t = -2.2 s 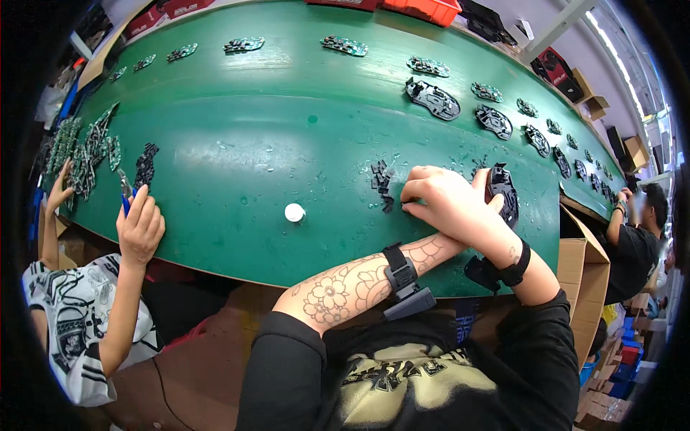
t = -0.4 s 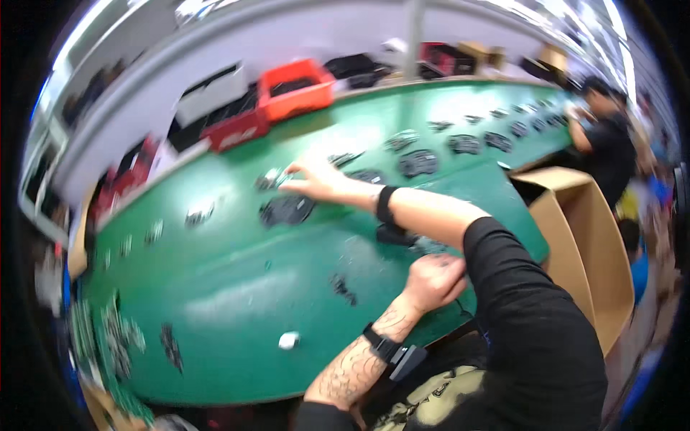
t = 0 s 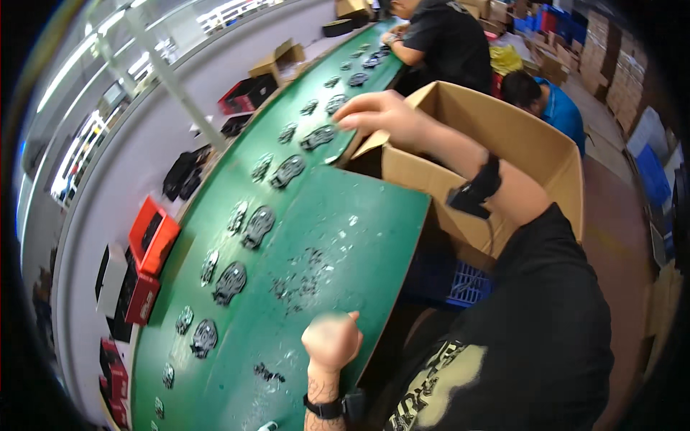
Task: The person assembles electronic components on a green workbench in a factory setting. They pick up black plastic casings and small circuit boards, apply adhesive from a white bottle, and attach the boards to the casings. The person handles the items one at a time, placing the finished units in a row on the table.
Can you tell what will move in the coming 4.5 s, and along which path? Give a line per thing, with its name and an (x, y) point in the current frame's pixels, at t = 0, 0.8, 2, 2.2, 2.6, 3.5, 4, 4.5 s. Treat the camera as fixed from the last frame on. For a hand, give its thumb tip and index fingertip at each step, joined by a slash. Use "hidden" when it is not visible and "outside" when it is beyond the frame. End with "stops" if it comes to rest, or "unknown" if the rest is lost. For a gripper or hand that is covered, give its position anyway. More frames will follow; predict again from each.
bunch of black plastic casings: hidden (513, 215) (507, 216) (510, 216) (505, 214) (494, 193) (481, 196) (475, 189)
left hand: (348, 323)/(354, 313) (370, 328)/(372, 323) (364, 335)/(370, 329) (363, 337)/(368, 330) (369, 334)/(374, 325) (371, 335)/(375, 326) (369, 337)/(375, 329) (373, 333)/(377, 324)
right hand: (344, 123)/(336, 122) (506, 222)/(534, 212) (512, 210)/(518, 218) (522, 198)/(517, 212) (508, 200)/(505, 205) (491, 177)/(484, 184) (467, 182)/(470, 180) (465, 182)/(475, 171)

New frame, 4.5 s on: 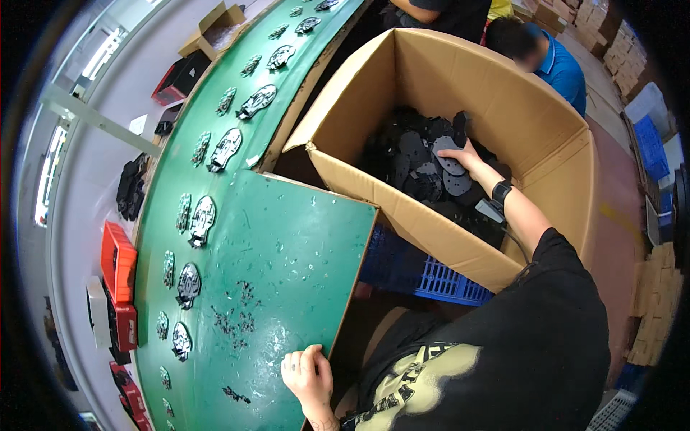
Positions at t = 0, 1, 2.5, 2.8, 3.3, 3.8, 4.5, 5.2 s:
bunch of black plastic casings: (453, 159) (443, 162) (434, 165) (437, 171) (450, 185) (463, 152) (450, 108) (286, 393)
left hand: (315, 354)/(316, 349) (319, 351)/(320, 345) (312, 357)/(311, 354) (311, 357)/(310, 354) (309, 358)/(308, 355) (310, 359)/(308, 356) (304, 368)/(298, 363) (266, 430)/(225, 389)
right hand: (439, 153)/(455, 134) (433, 167)/(438, 146) (433, 178)/(437, 142) (432, 182)/(436, 149) (431, 192)/(437, 160) (464, 151)/(469, 123) (462, 81)/(448, 78) (305, 411)/(285, 380)

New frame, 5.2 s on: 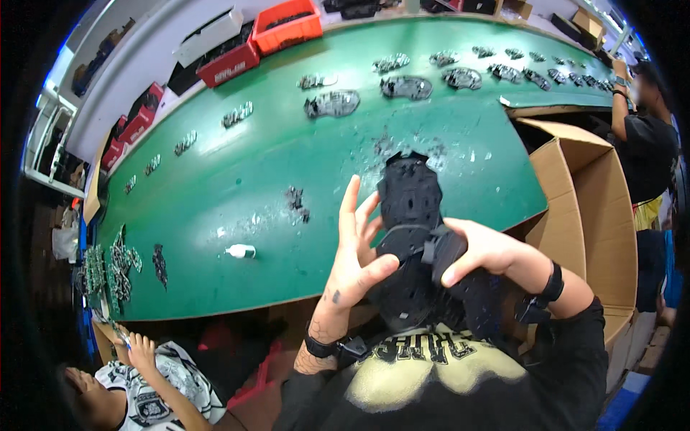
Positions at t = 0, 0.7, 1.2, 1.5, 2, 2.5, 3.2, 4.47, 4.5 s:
bunch of black plastic casings: (420, 248) (394, 327) (393, 327) (395, 324) (395, 322) (398, 314) (395, 316) (378, 325) (378, 325)
black plastic mouse casing: hidden hidden hidden hidden hidden hidden (431, 278) (443, 273) (465, 267)
left hand: (397, 262)/(348, 178) (384, 325)/(369, 291) (373, 319)/(354, 290) (377, 309)/(362, 286) (367, 313)/(371, 298) (370, 271)/(359, 259) (355, 306)/(373, 288) (361, 290)/(370, 271) (359, 291)/(368, 273)
right hand: (442, 281)/(422, 236) (408, 339)/(404, 300) (416, 321)/(418, 315) (420, 287)/(419, 289) (432, 282)/(435, 277) (433, 275)/(435, 268) (439, 288)/(442, 283) (461, 285)/(460, 277) (469, 271)/(473, 263)

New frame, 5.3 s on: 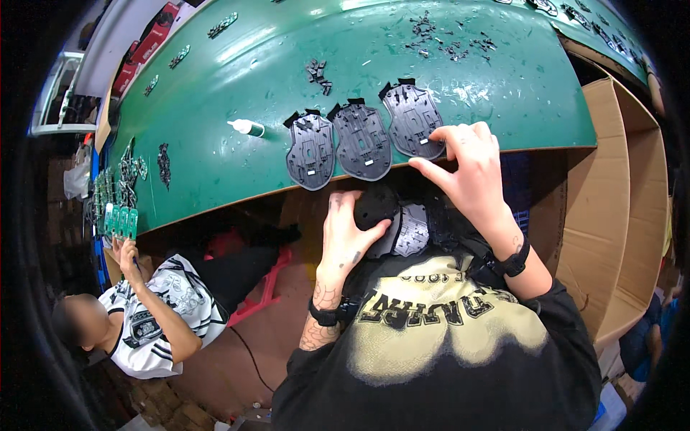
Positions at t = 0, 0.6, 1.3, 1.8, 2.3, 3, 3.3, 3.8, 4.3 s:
bunch of black plastic casings: (401, 228) (412, 224) (399, 235) (419, 234) (440, 229) (435, 225) (435, 225) (427, 217) (420, 222)
black plastic mouse casing: (414, 120) (428, 123) stops
black plastic mouse casing: (376, 206) (501, 126) (486, 124) stops
black plastic mouse casing: hidden hidden hidden hidden (472, 212) (530, 118) stops
black plastic mouse casing: hidden hidden hidden hidden hidden hidden hidden (467, 201) (532, 204)
black plastic mouse casing: hidden hidden hidden hidden hidden hidden hidden (411, 237) (406, 272)
left hand: (385, 225)/(361, 197) (407, 250)/(405, 199) (373, 237)/(376, 229) (409, 228)/(413, 212) (390, 206)/(403, 203) (432, 162)/(414, 143) (404, 183)/(389, 170) (407, 224)/(422, 211) (400, 254)/(409, 245)
right hand: (421, 160)/(441, 144) (520, 121)/(519, 95) (427, 254)/(415, 223) (438, 258)/(426, 215) (510, 217)/(513, 200) (586, 113)/(590, 99) (510, 213)/(506, 199) (473, 190)/(471, 173) (549, 195)/(556, 161)

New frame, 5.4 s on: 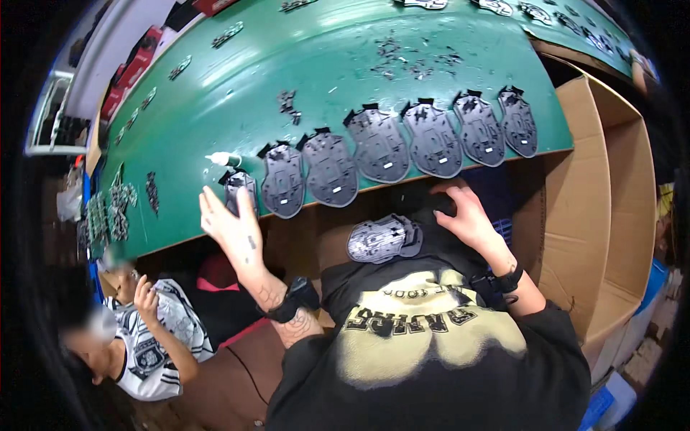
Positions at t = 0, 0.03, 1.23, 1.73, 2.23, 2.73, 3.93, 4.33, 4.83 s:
bunch of black plastic casings: (384, 239) (384, 239) (408, 246) (392, 273) (271, 219) (341, 155) hidden hidden hidden
black plastic mouse casing: (423, 201) (428, 201) (538, 107) stops
black plastic mouse casing: hidden hidden hidden (440, 238) (507, 51) (489, 46) stops
black plastic mouse casing: hidden hidden hidden hidden hidden (335, 130) (279, 62) stops
black plastic mouse casing: hidden hidden hidden hidden hidden (318, 156) (243, 121) (249, 120) (252, 115)
left hand: (244, 188)/(205, 186) (241, 188)/(203, 184) (408, 262)/(403, 228) (365, 279)/(363, 265) (242, 213)/(233, 193) (300, 138)/(310, 121) (232, 111)/(227, 99) (235, 116)/(229, 102) (237, 114)/(229, 104)
right hand: (440, 216)/(440, 194) (444, 214)/(443, 193) (473, 229)/(460, 208) (462, 241)/(451, 227) (516, 69)/(515, 55) (333, 151)/(309, 108) (385, 43)/(379, 40) (372, 46)/(373, 44) (264, 104)/(262, 103)

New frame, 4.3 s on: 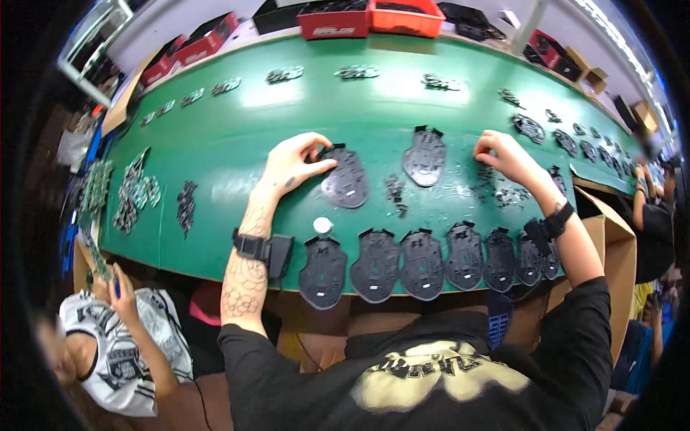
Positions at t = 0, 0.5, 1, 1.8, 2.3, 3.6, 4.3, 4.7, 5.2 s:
left hand: (331, 166)/(326, 147) (336, 167)/(327, 149) (335, 169)/(324, 151) (328, 168)/(320, 150) (328, 169)/(322, 151) (326, 168)/(321, 150) (314, 161)/(310, 142) (271, 292)/(275, 293) (422, 297)/(436, 297)
right hand: (479, 158)/(480, 155) (377, 175)/(372, 171) (370, 181)/(367, 175) (491, 155)/(490, 149) (446, 167)/(443, 164) (430, 170)/(435, 165) (431, 164)/(429, 159) (489, 158)/(486, 147) (540, 165)/(538, 165)

